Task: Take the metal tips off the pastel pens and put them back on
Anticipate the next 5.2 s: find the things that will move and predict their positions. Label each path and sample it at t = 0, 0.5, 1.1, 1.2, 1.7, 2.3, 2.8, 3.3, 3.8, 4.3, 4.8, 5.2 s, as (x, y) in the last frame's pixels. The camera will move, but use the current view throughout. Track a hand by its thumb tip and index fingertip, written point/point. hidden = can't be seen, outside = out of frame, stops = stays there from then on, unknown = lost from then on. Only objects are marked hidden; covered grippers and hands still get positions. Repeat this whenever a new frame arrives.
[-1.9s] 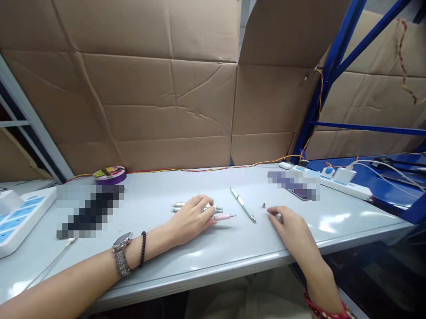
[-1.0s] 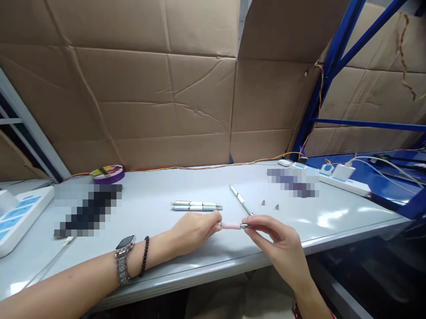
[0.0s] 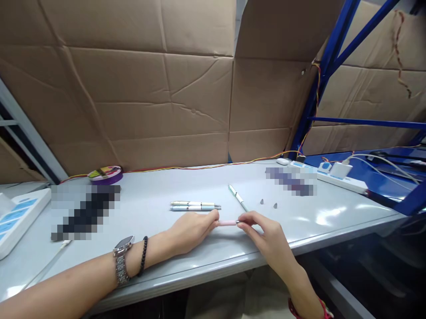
pink pen: (222, 223) (222, 225) (222, 226) (222, 226) (223, 227) (224, 229) (225, 230) (250, 197) stops
pale blue pen: (195, 208) (195, 208) (195, 208) (195, 208) (195, 208) (195, 208) (195, 208) (195, 208) (205, 209) (219, 229) stops
metal pen tip: (238, 222) (241, 225) (239, 226) (239, 226) (245, 228) (250, 218) (252, 220) (257, 217) (262, 215) stops
metal pen tip: (275, 206) (275, 206) (275, 206) (275, 206) (275, 206) (275, 206) (275, 206) (275, 206) (275, 206) (263, 215) (238, 230) (232, 229)
left hand: (217, 222)/(214, 227) (217, 224)/(214, 228) (217, 224)/(213, 228) (217, 224)/(213, 229) (218, 226)/(222, 224) (212, 268)/(203, 255) (217, 262)/(209, 253) (205, 206)/(204, 208) (206, 211)/(204, 210) (216, 229)/(218, 232) (219, 233)/(223, 229) (217, 229)/(221, 228)
right hand: (241, 223)/(238, 224) (242, 226)/(239, 222) (239, 225)/(239, 233) (240, 225)/(238, 231) (235, 231)/(231, 224) (241, 220)/(238, 224) (244, 222)/(242, 225) (263, 207)/(259, 200) (282, 202)/(277, 194) (265, 218)/(264, 217) (240, 234)/(236, 231) (236, 231)/(231, 229)

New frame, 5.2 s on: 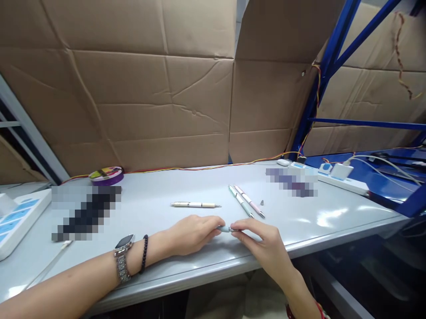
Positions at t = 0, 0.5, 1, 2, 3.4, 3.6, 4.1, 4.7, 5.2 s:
pale blue pen: (220, 229) (222, 227) (220, 229) (224, 229) (246, 202) stops
cream pen: (196, 205) (196, 205) (196, 205) (196, 205) (206, 209) (208, 208) stops
metal pen tip: (232, 229) (232, 228) (233, 231) (252, 224) (259, 218) (259, 218) (259, 218) (259, 218) hidden
left hand: (217, 230)/(221, 229) (217, 229)/(222, 229) (220, 233)/(226, 229) (216, 243)/(208, 248) (203, 208)/(208, 207) (204, 209)/(209, 208) stops
right hand: (236, 232)/(232, 230) (232, 232)/(229, 224) (233, 231)/(228, 228) (245, 226)/(244, 224) (265, 207)/(261, 206) (265, 204)/(263, 206) (262, 204)/(260, 205) (262, 203)/(262, 208) (257, 201)/(255, 203)

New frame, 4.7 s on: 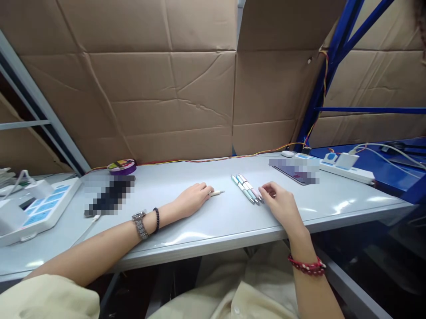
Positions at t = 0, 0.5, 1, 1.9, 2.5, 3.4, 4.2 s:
cream pen: (212, 194) (213, 194) (215, 190) (219, 197) (219, 197) (220, 200) (218, 202)
metal pen tip: (260, 191) (254, 184) (234, 186) (231, 196) (231, 194) (229, 200) (240, 201)
left hand: (209, 196)/(212, 195) (209, 195)/(213, 195) (211, 194)/(217, 193) (215, 202)/(221, 202) (216, 203)/(221, 203) (217, 205)/(222, 205) (212, 212)/(217, 206)
right hand: (261, 189)/(261, 193) (255, 185)/(253, 187) (241, 188)/(236, 187) (233, 200)/(229, 199) (230, 199)/(228, 197) (229, 201)/(229, 207) (232, 204)/(233, 206)

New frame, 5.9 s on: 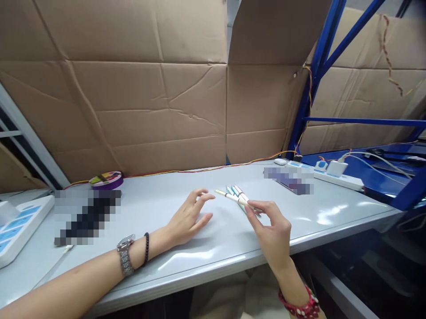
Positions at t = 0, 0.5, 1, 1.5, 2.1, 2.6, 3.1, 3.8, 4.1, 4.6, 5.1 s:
pink pen: (241, 193) (242, 194) (223, 211) (218, 204) (211, 197) stops
pale blue pen: (237, 193) (237, 194) (222, 215) (215, 210) (210, 210) (220, 222) (237, 213) (220, 224) (218, 223) (215, 226) (205, 228)
cream pen: (236, 199) (229, 207) (219, 222) (214, 213) (208, 207) stops
mint green pen: (231, 191) (235, 198) (221, 217) (215, 209) (207, 212) (214, 228) (192, 213) stops
metal pen tip: hidden hidden hidden hidden hidden hidden (255, 212) (231, 223) (227, 222) (225, 224) (224, 230)
left hand: (211, 213)/(215, 199) (213, 218)/(217, 209) (215, 222)/(222, 212) (210, 214)/(215, 203) (203, 208)/(209, 207) (213, 223)/(218, 221) (208, 209)/(212, 198) (215, 225)/(218, 226) (213, 222)/(217, 224) (218, 227)/(210, 230) (218, 230)/(201, 239)
right hand: (248, 208)/(247, 205) (236, 213)/(239, 200) (231, 221)/(226, 214) (237, 216)/(234, 206) (235, 216)/(231, 210) (236, 214)/(239, 230) (259, 209)/(255, 213) (227, 223)/(231, 230) (229, 219)/(236, 235) (229, 222)/(229, 231) (227, 231)/(227, 236)

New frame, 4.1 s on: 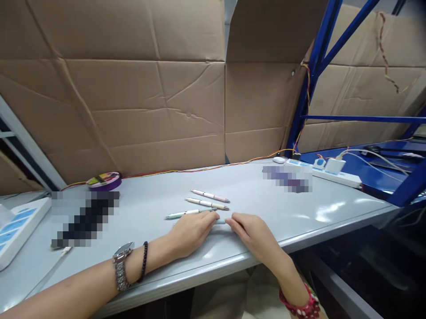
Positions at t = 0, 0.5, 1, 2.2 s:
pale blue pen: (218, 222) (214, 225) (205, 228) (205, 225)
metal pen tip: (227, 222) (224, 224) (224, 230) (245, 211)
left hand: (213, 222)/(217, 224) (218, 226)/(210, 230) (218, 229)/(201, 239) (218, 226)/(203, 233)
right hand: (228, 218)/(236, 234) (228, 221)/(229, 230) (227, 231)/(227, 235) (248, 213)/(248, 215)

